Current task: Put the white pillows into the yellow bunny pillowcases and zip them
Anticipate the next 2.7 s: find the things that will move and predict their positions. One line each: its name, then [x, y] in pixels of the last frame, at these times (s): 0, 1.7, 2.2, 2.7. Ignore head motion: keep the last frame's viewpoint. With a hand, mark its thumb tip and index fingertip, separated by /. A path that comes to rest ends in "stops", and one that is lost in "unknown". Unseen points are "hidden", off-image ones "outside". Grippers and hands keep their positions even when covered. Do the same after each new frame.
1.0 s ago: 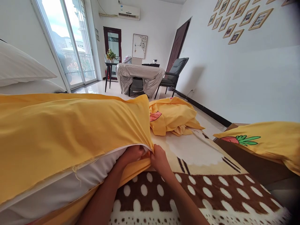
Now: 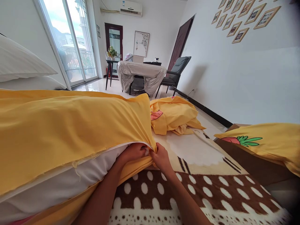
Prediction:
right hand: [152, 152]/[152, 150] [151, 151]/[151, 151] [149, 145]/[146, 143] [147, 147]/[146, 148]

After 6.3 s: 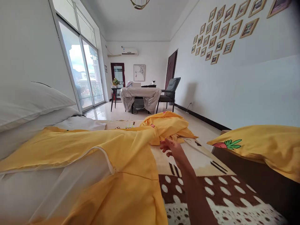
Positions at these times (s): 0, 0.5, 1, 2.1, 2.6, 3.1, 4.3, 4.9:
yellow bunny pillowcase: hidden hidden [121, 146] [118, 162] [118, 159] [120, 158] [122, 162] [122, 162]
white pillow: hidden hidden [121, 121] [113, 133] [112, 132] [113, 131] [118, 132] [117, 132]

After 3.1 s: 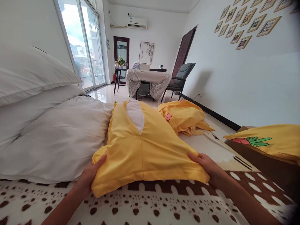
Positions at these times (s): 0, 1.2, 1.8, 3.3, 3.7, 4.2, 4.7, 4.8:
yellow bunny pillowcase: [144, 147] [144, 150] [144, 150] [144, 149] [144, 149] [144, 148] [145, 140] [149, 143]
white pillow: [135, 117] [137, 117] [136, 117] [137, 116] [137, 117] [137, 116] [137, 111] [142, 113]
left hand: [108, 155]/[109, 156] [105, 158]/[106, 163] [109, 159]/[106, 159] [106, 157]/[104, 161] [105, 157]/[102, 162] [111, 159]/[110, 159] [131, 147]/[130, 148] [122, 151]/[121, 150]
right hand: [188, 153]/[185, 157] [179, 150]/[175, 150] [179, 150]/[175, 151] [179, 151]/[175, 152] [179, 151]/[175, 152] [174, 152]/[175, 157] [170, 152]/[170, 156] [188, 148]/[189, 154]

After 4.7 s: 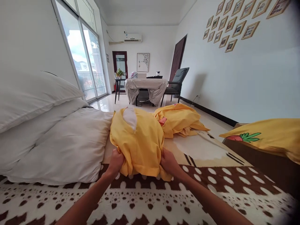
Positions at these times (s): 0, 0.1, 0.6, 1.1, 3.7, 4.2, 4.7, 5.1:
yellow bunny pillowcase: [138, 142] [142, 145] [148, 153] [174, 164] hidden hidden [156, 156] [158, 158]
white pillow: [130, 118] [135, 120] [141, 120] [164, 134] hidden hidden [156, 135] [156, 141]
left hand: [126, 150]/[126, 150] [119, 153]/[118, 152] [130, 167]/[129, 162] [132, 171]/[131, 182] unknown
right hand: [161, 152]/[162, 156] [176, 147]/[178, 153] [193, 137]/[196, 142] [220, 149]/[222, 153] unknown

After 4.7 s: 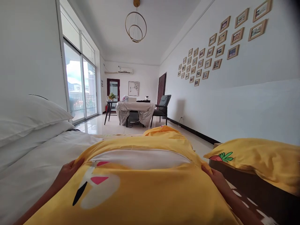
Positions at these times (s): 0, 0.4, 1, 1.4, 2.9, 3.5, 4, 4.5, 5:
yellow bunny pillowcase: [143, 184] [144, 186] [141, 188] [136, 187] [145, 185] [144, 189] [139, 168] [139, 167] [144, 162]
white pillow: [143, 159] [142, 166] [142, 167] [134, 167] [145, 147] [141, 157] [139, 173] [140, 192] [151, 180]
left hand: [88, 162]/[85, 168] [89, 173]/[95, 166] [115, 174]/[114, 178] [114, 173]/[110, 179] [110, 142]/[104, 149] [110, 161]/[100, 167] [111, 168]/[107, 176] [117, 190]/[110, 197] [104, 183]/[103, 181]

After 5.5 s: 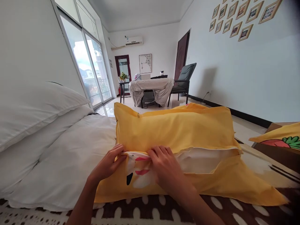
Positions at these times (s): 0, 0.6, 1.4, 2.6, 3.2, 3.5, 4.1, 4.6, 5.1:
yellow bunny pillowcase: [176, 144] [177, 146] [175, 143] [165, 151] [173, 140] [176, 142] [180, 158] [176, 154] [173, 151]
white pillow: [199, 161] [200, 168] [182, 164] [178, 172] [170, 158] [180, 156] [187, 144] [181, 141] [178, 137]
left hand: [127, 154]/[125, 159] [127, 171]/[128, 170] [120, 171]/[125, 168] [111, 176]/[109, 179] [125, 157]/[125, 155] [168, 181]/[169, 167] [157, 150]/[154, 156] [151, 141]/[149, 146] [149, 138]/[143, 142]
right hand: [154, 162]/[147, 157] [142, 171]/[137, 176] [129, 188]/[132, 196] unknown

